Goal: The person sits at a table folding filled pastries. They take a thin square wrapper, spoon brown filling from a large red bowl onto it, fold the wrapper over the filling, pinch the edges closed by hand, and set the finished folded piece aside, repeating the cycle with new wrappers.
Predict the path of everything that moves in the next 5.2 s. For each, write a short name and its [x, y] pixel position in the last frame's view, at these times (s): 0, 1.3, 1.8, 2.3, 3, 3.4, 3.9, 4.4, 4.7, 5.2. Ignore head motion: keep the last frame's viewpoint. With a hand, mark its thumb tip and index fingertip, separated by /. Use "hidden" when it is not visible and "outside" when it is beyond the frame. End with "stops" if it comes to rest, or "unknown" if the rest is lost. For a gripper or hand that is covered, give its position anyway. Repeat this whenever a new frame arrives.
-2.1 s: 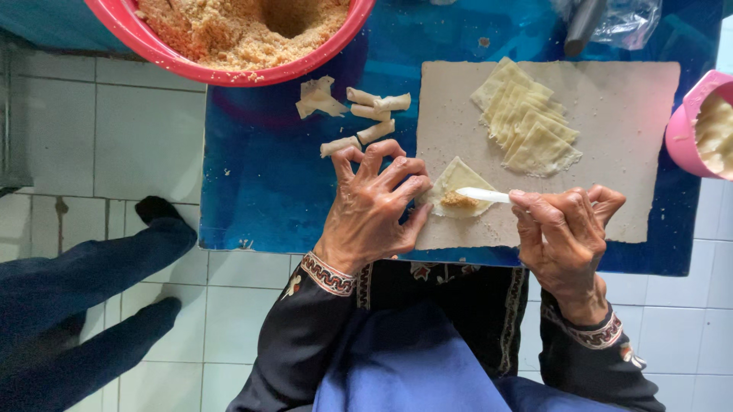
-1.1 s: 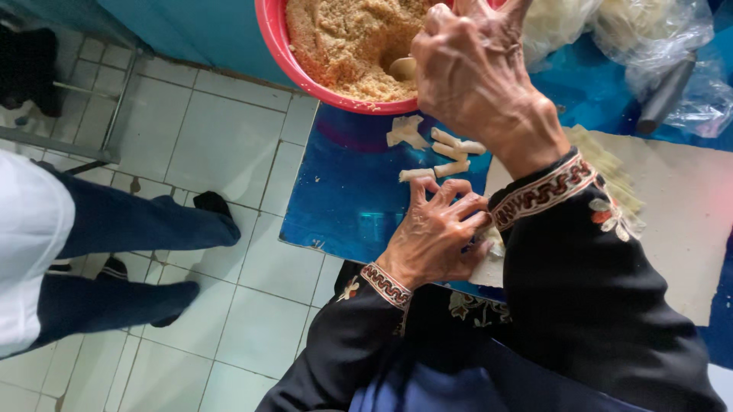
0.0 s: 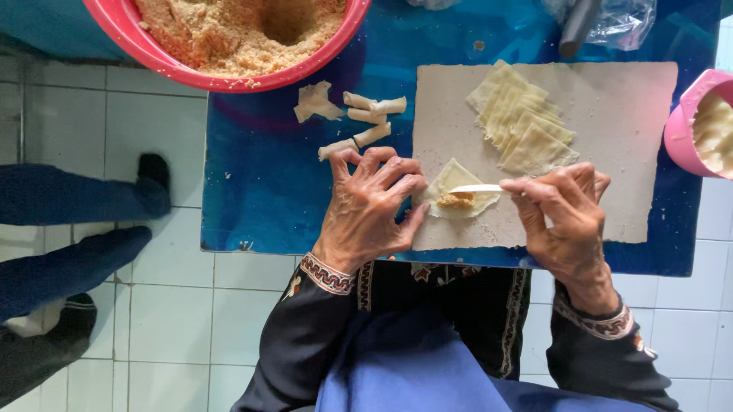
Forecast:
white plastic spoon: [479, 189] [310, 30] stops
thin pastry wrapper: [459, 192] [459, 192] [453, 189] [447, 189] [445, 185] [447, 188] [447, 182] [442, 176] stops
left hand: [426, 208]/[420, 188] [424, 209]/[422, 187] [413, 199]/[415, 190] [428, 206]/[423, 197] [426, 217]/[430, 204] [427, 206]/[427, 198] [432, 204]/[433, 193] [431, 188]/[435, 184] [433, 202]/[439, 192] [434, 196]/[436, 187]
right hand: [509, 194]/[507, 184] [473, 113]/[470, 99] [478, 200]/[487, 194] [463, 211]/[467, 195] [453, 211]/[459, 196] [442, 226]/[454, 197] [455, 201]/[452, 189] [450, 190]/[452, 178] stops

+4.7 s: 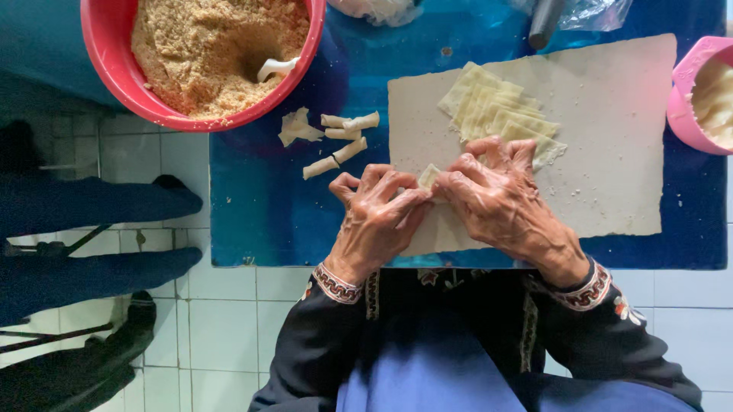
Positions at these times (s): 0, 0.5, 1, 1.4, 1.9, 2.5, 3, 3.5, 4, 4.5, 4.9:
thin pastry wrapper: [429, 181] [428, 181] [432, 177] [434, 178] [435, 177] [428, 152] [364, 133] [381, 136] stops
thin pastry wrapper: hidden hidden hidden hidden hidden hidden hidden [522, 150] [520, 145] [589, 98] [439, 197]
left hand: [428, 207]/[430, 196] [427, 201]/[427, 192] [427, 196]/[427, 185] [422, 197]/[430, 179] [423, 195]/[427, 171] [368, 175]/[326, 152] [376, 172]/[354, 149] [400, 181]/[392, 148] [408, 183]/[401, 150] [408, 180]/[402, 151] [414, 177]/[408, 154]
right hand: [447, 194]/[437, 183] [442, 195]/[439, 181] [445, 188]/[441, 176] [447, 181]/[445, 175] [447, 182]/[441, 161] [435, 161]/[431, 136] [402, 136]/[394, 118] [516, 172]/[523, 163] [521, 161]/[529, 156] [609, 83]/[604, 90] [460, 205]/[458, 195]

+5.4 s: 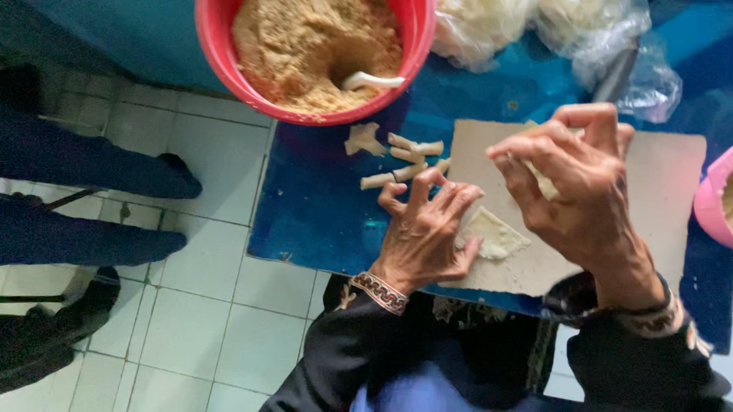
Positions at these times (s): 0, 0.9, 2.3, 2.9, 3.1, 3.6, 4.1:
white plastic spoon: [369, 80] [361, 73] [418, 38] [413, 41] [420, 37] [530, 210] [497, 236]
left hand: [478, 242]/[478, 191] [481, 231]/[474, 191] [477, 227]/[470, 187] [476, 228]/[469, 188] [475, 228]/[468, 187] [461, 257]/[463, 222] [456, 259]/[455, 229]
right hand: [496, 166]/[495, 161] [382, 46]/[399, 60] [462, 33]/[452, 43] [453, 37]/[448, 46] [454, 29]/[448, 33] [556, 209]/[551, 205] [527, 240]/[526, 234]

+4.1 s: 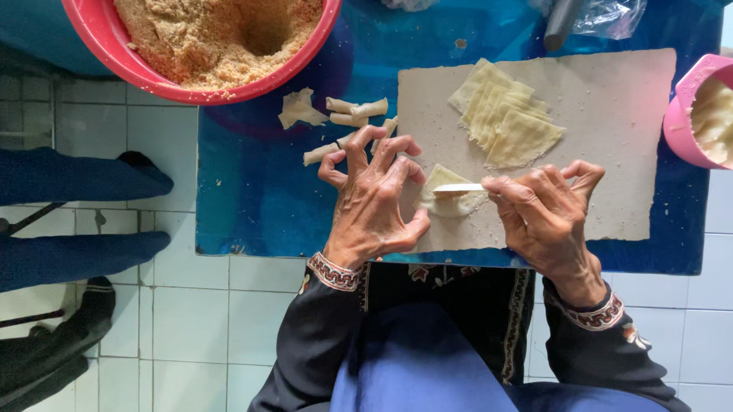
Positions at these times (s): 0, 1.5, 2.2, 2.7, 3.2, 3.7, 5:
white plastic spoon: [460, 189] [281, 38] stops
thin pastry wrapper: [451, 193] [451, 193] [451, 193] [449, 192] [448, 193] [439, 189] [435, 180]
left hand: [420, 218]/[415, 188] [413, 212]/[409, 184] [407, 207]/[405, 202] [422, 209]/[426, 201] [423, 208]/[429, 200] [427, 221]/[432, 202] [422, 200]/[426, 193]
right hand: [491, 188]/[487, 182] [431, 101]/[425, 82] [473, 200]/[481, 195] [468, 207]/[481, 187] [475, 204]/[484, 198] [454, 215]/[451, 202] [451, 196]/[436, 186]

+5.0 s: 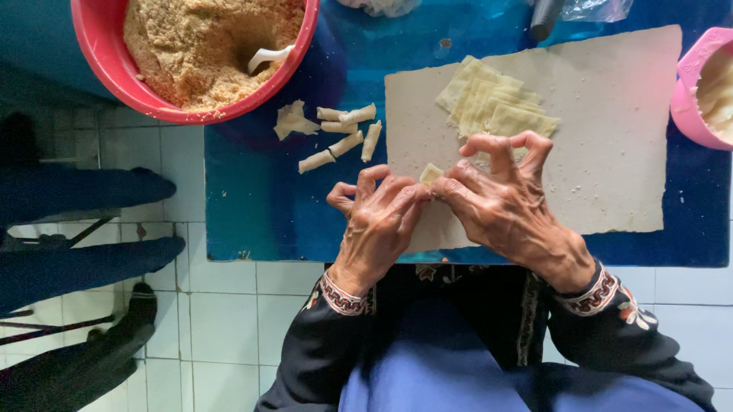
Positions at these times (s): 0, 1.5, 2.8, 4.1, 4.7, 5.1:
thin pastry wrapper: [432, 180] [430, 176] [437, 174] [430, 153] [318, 109] hidden
bunch of small rolled pastries: [338, 133] [338, 133] [338, 133] [338, 133] [326, 139] [322, 154]
left hand: [422, 200]/[425, 193] [422, 194]/[425, 183] [421, 187]/[426, 171] [415, 190]/[423, 145] [344, 187]/[316, 152] [253, 184]/[238, 170]
right hand: [451, 195]/[434, 186] [441, 186]/[438, 174] [442, 179]/[441, 170] [449, 159]/[442, 144] [343, 169]/[332, 112] [333, 162]/[327, 134]

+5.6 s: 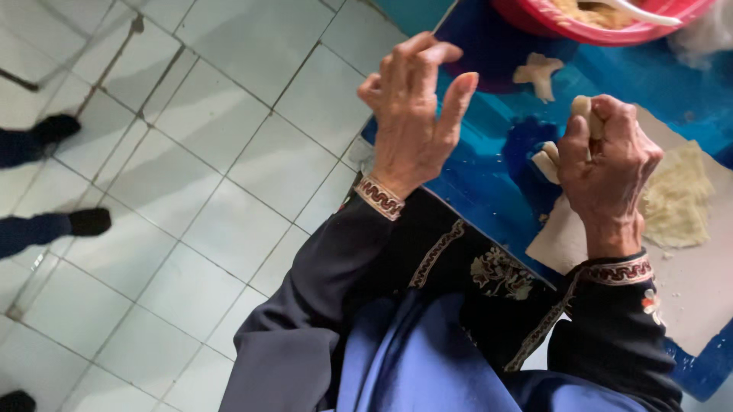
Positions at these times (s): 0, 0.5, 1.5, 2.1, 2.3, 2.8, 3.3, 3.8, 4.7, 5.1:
thin pastry wrapper: [678, 217] [678, 217] [678, 217] [678, 217] [678, 217] [678, 217] [678, 217] [655, 232] [712, 233] outside
left hand: [472, 78]/[452, 53] [479, 83]/[459, 59] [471, 99]/[453, 80] [469, 98]/[451, 72] [470, 99]/[452, 74] [459, 96]/[445, 73] [441, 97]/[421, 73] [573, 156]/[612, 130] [576, 180]/[618, 155] [582, 199]/[632, 166]
right hand: [569, 125]/[579, 114] [553, 118]/[576, 112] [371, 118]/[371, 108] [361, 116]/[362, 103] [357, 123]/[357, 108] [388, 142]/[388, 123] [453, 318]/[448, 308] [622, 242]/[635, 237] outside outside

